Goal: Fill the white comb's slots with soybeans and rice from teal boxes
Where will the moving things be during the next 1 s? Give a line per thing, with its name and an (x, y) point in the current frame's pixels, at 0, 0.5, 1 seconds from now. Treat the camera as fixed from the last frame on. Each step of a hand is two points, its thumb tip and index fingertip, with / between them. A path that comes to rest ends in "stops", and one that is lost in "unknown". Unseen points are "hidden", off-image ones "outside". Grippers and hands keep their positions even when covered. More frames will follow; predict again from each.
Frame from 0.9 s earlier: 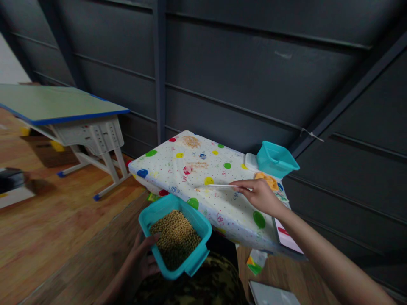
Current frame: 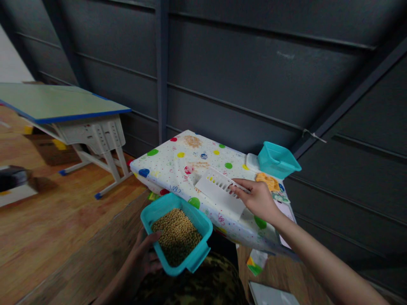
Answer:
white slotted comb board: (221, 191) (219, 194) (233, 183)
right hand: (232, 186)/(225, 184) (228, 188)/(221, 185) (243, 179)/(238, 178)

